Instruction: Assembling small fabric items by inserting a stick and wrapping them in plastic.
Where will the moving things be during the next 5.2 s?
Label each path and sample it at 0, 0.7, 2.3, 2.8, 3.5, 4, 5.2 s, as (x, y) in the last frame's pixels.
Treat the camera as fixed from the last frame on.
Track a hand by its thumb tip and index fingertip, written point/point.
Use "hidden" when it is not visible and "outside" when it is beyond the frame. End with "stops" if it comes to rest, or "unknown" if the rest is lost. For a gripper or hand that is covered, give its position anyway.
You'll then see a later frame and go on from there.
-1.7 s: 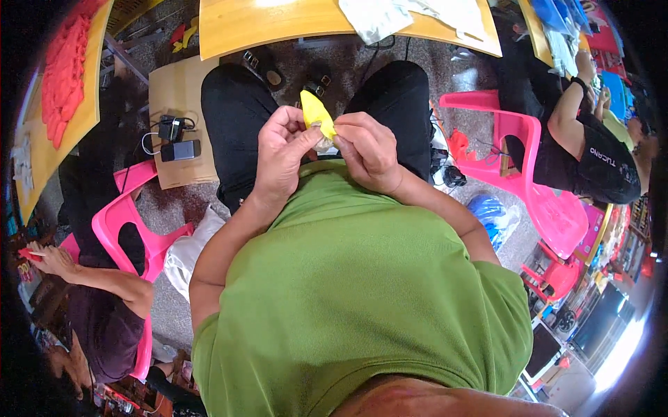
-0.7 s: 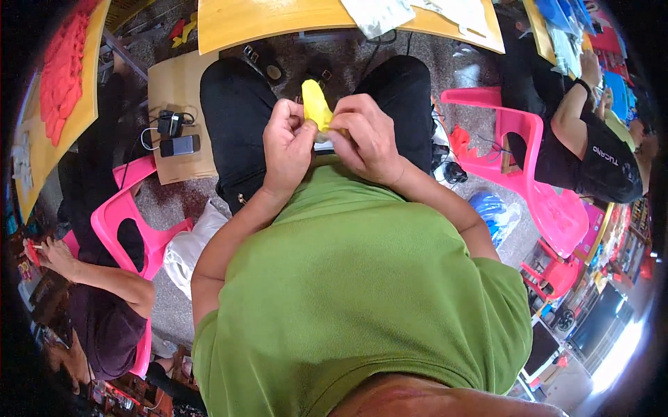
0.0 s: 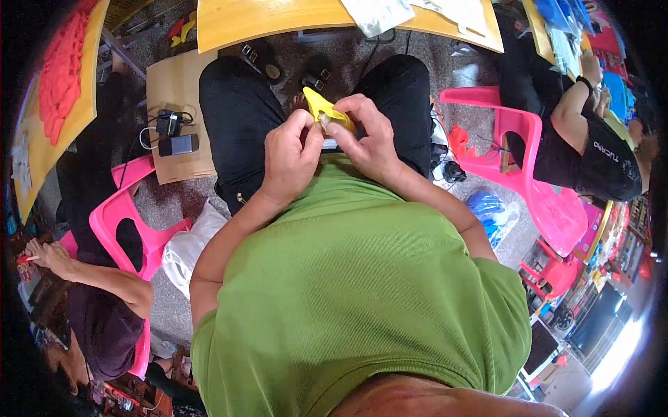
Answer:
small yellow fabric piece: (326, 108) (331, 117) (315, 108) (327, 124) (328, 123) (324, 131) (327, 154)
left hand: (319, 127)/(311, 134) (322, 118)/(319, 123) (328, 151)/(339, 100) (329, 156)/(345, 98) (324, 118)/(321, 114) (324, 132)/(316, 131) (326, 152)/(323, 141)
right hand: (336, 121)/(339, 111) (336, 124)/(336, 104) (334, 123)/(330, 112) (340, 136)/(337, 125) (339, 135)/(328, 125) (334, 134)/(329, 129) (332, 155)/(340, 154)

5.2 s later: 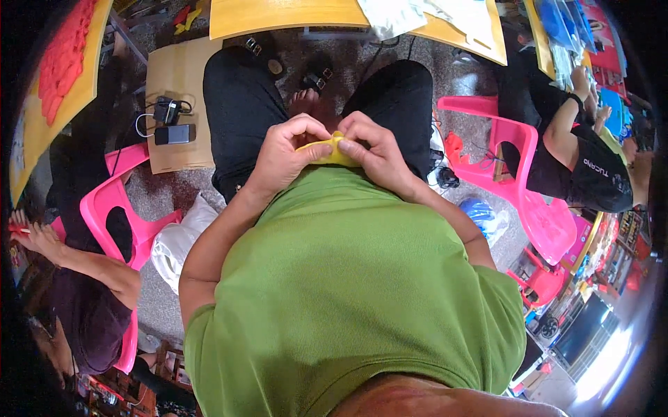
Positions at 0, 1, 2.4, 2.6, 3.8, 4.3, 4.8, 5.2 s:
small yellow fabric piece: (332, 151) (379, 115) (333, 116) (335, 118) (328, 122) (329, 127) (380, 97) (331, 94)
left hand: (331, 150)/(329, 138) (335, 158)/(332, 104) (323, 113)/(325, 110) (327, 117)/(328, 111) (308, 113)/(309, 116) (325, 126)/(319, 117) (284, 108)/(324, 84) (346, 162)/(349, 106)
right hand: (337, 152)/(344, 152) (376, 122)/(368, 111) (340, 130)/(329, 120) (342, 133)/(333, 123) (338, 137)/(331, 127) (335, 150)/(336, 129) (379, 136)/(377, 112) (350, 126)/(350, 105)

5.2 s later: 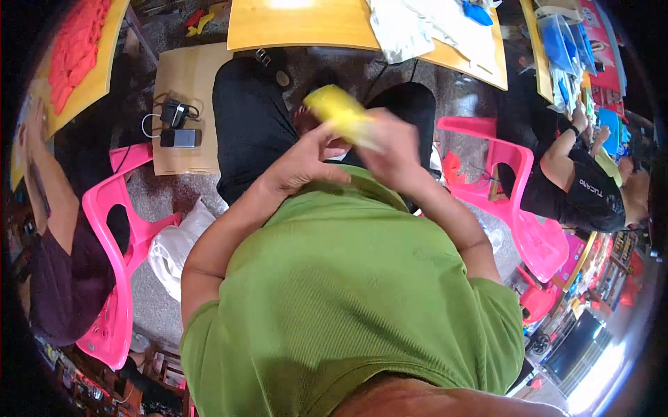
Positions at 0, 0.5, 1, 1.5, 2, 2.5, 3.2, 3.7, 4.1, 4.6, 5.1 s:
small yellow fabric piece: (341, 115) (334, 140) (341, 141) (345, 144) (343, 145) (339, 142) (344, 148) (353, 155) (365, 133) (342, 107) (357, 121)
left hand: (350, 179)/(355, 125) (356, 182)/(354, 115) (339, 145)/(337, 138) (334, 147)/(336, 121) (337, 151)/(327, 135) (341, 156)/(332, 136) (340, 164)/(336, 146) (348, 178)/(337, 166) (355, 152)/(353, 137) (330, 114)/(333, 114) (345, 131)/(340, 129)
right hand: (357, 146)/(358, 126) (354, 159)/(342, 147) (350, 161)/(339, 149) (356, 153)/(340, 151) (349, 158)/(339, 151) (348, 159)/(345, 141) (349, 162)/(352, 136) (357, 161)/(358, 142) (374, 124)/(375, 108) (347, 143)/(346, 141) (350, 139)/(348, 127)

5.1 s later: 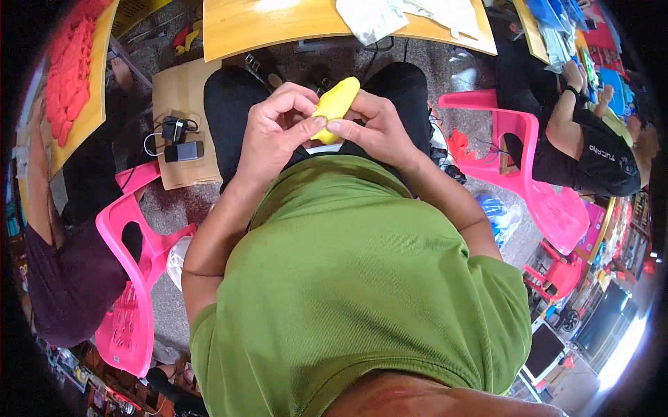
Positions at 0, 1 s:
small yellow fabric piece: (335, 106) (376, 115)
left hand: (322, 118)/(318, 117) (291, 125)/(292, 122)
right hand: (331, 125)/(329, 115) (398, 113)/(396, 107)

